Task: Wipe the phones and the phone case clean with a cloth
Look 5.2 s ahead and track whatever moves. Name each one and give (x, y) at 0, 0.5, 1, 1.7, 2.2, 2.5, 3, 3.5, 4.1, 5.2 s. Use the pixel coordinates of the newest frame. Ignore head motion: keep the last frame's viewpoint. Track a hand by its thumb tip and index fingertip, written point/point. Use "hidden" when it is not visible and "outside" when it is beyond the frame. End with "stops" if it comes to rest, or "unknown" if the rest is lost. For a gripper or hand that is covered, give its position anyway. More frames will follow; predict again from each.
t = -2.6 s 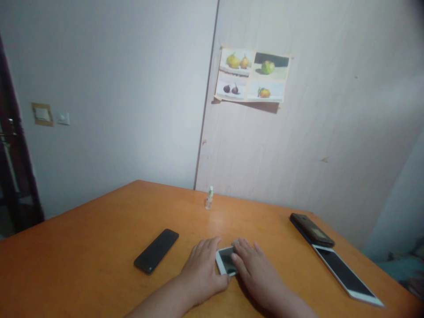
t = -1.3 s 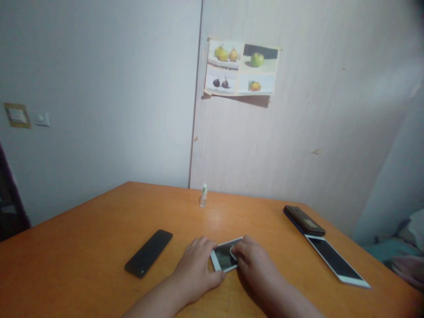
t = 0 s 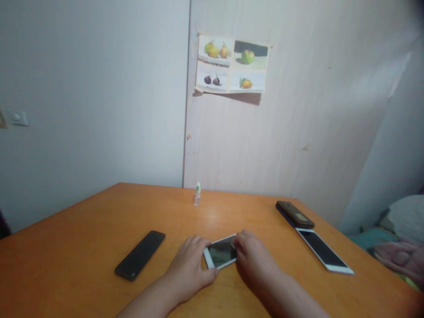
small white wiping cloth: (234, 246) (233, 246) (228, 245) (224, 256) (225, 255) (226, 248) (223, 249) (222, 253) (231, 251) (222, 244)
right hand: (240, 248)/(235, 251) (239, 250)/(233, 250) (232, 251)/(227, 254) (231, 258)/(225, 261) (232, 255)/(228, 258) (232, 249)/(230, 251) (229, 251)/(226, 255) (228, 253)/(226, 257) (236, 251)/(235, 255) (227, 245)/(224, 248)

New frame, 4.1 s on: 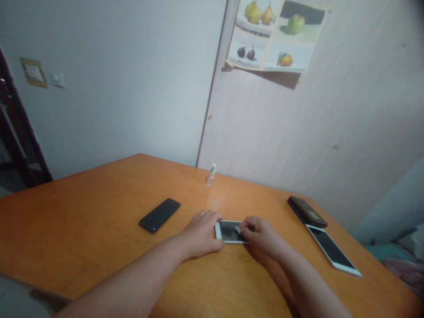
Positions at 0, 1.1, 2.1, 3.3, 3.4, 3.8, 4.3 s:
white smartphone: (232, 231) (230, 232) (223, 233) (228, 232) (227, 228) (232, 232) (233, 234)
small white wiping cloth: (238, 230) (230, 221) (218, 223) (227, 233) (223, 237) (238, 235) (242, 237)
left hand: (221, 242)/(223, 223) (221, 242)/(223, 221) (221, 243)/(220, 210) (221, 244)/(223, 216) (221, 243)/(223, 218) (220, 243)/(224, 222) (225, 246)/(223, 223)
right hand: (242, 230)/(241, 233) (234, 223)/(231, 225) (226, 228)/(218, 227) (234, 235)/(231, 237) (230, 239)/(227, 241) (243, 236)/(244, 238) (245, 234)/(247, 237)

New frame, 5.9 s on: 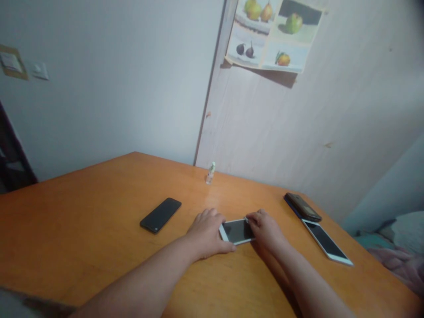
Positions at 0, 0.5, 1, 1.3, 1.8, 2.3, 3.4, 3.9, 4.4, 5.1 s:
small white wiping cloth: (247, 220) (244, 223) (238, 220) (241, 220) hidden hidden hidden hidden hidden hidden
right hand: (248, 221)/(243, 223) (247, 224)/(242, 225) (239, 227)/(235, 223) (240, 227)/(238, 222) (237, 234)/(234, 225) (234, 238)/(231, 233) (235, 233)/(235, 232) (230, 239)/(229, 234) (230, 236)/(226, 236) (239, 226)/(236, 221)

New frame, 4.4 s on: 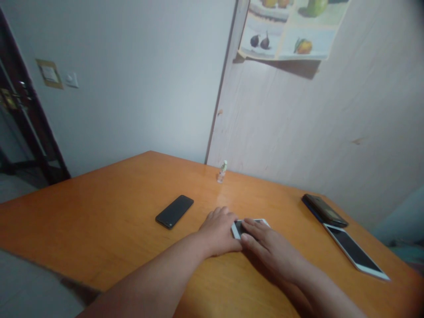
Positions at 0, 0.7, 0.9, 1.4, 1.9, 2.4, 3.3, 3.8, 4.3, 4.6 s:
small white wiping cloth: hidden hidden hidden hidden (258, 222) (262, 223) (260, 223) (256, 222) (247, 220) (253, 218)
left hand: (247, 245)/(238, 227) (246, 246)/(238, 227) (244, 243)/(238, 227) (241, 242)/(236, 223) (241, 242)/(236, 223) (241, 241)/(236, 222) (237, 238)/(234, 220) stops
right hand: (244, 236)/(239, 235) (252, 226)/(249, 221) (243, 236)/(234, 226) (254, 238)/(240, 229) (260, 224)/(259, 227) (264, 226)/(264, 229) (264, 227)/(262, 228) (260, 224)/(257, 225) (251, 226)/(246, 226) (252, 225)/(249, 219)

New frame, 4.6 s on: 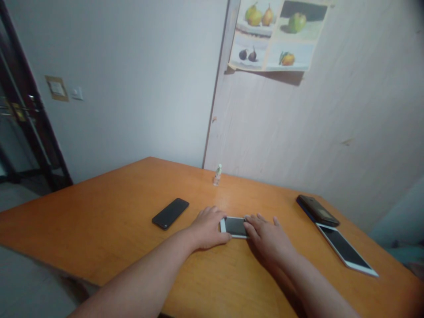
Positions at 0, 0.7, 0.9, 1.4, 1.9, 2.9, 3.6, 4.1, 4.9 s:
small white wiping cloth: (246, 219) (232, 222) (248, 219) (244, 221) (238, 225) (253, 223) (243, 230) (246, 227) (241, 228)
right hand: (244, 226)/(243, 221) (234, 239)/(229, 223) (245, 231)/(244, 221) (243, 237)/(239, 225) (241, 241)/(235, 231) (249, 240)/(246, 231) (242, 252)/(240, 238) (244, 248)/(242, 230) (240, 253)/(239, 230)

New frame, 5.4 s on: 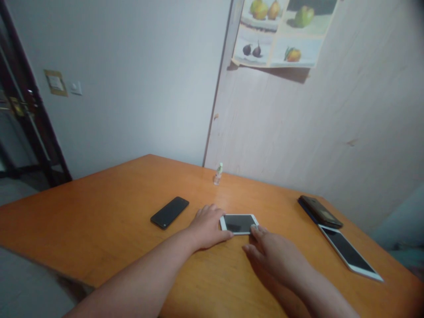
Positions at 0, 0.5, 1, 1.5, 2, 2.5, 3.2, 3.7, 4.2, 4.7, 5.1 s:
small white wiping cloth: (254, 228) (250, 223) (242, 222) (238, 222) (238, 221) (248, 216) (235, 218) (240, 215) (247, 217) (243, 223) (250, 226)
left hand: (233, 237)/(226, 220) (233, 236)/(227, 220) (233, 238)/(227, 222) (231, 237)/(227, 223) (231, 241)/(230, 225) (234, 241)/(231, 226) (235, 241)/(232, 222) (234, 241)/(230, 207) (235, 242)/(231, 211) (235, 241)/(232, 221) (233, 240)/(233, 222)
right hand: (246, 247)/(249, 233) (244, 236)/(244, 229) (238, 235)/(238, 227) (236, 235)/(235, 225) (240, 232)/(233, 225) (246, 223)/(244, 218) (238, 224)/(234, 218) (239, 223)/(237, 217) (243, 227)/(242, 219) (239, 241)/(237, 229) (245, 245)/(245, 236)

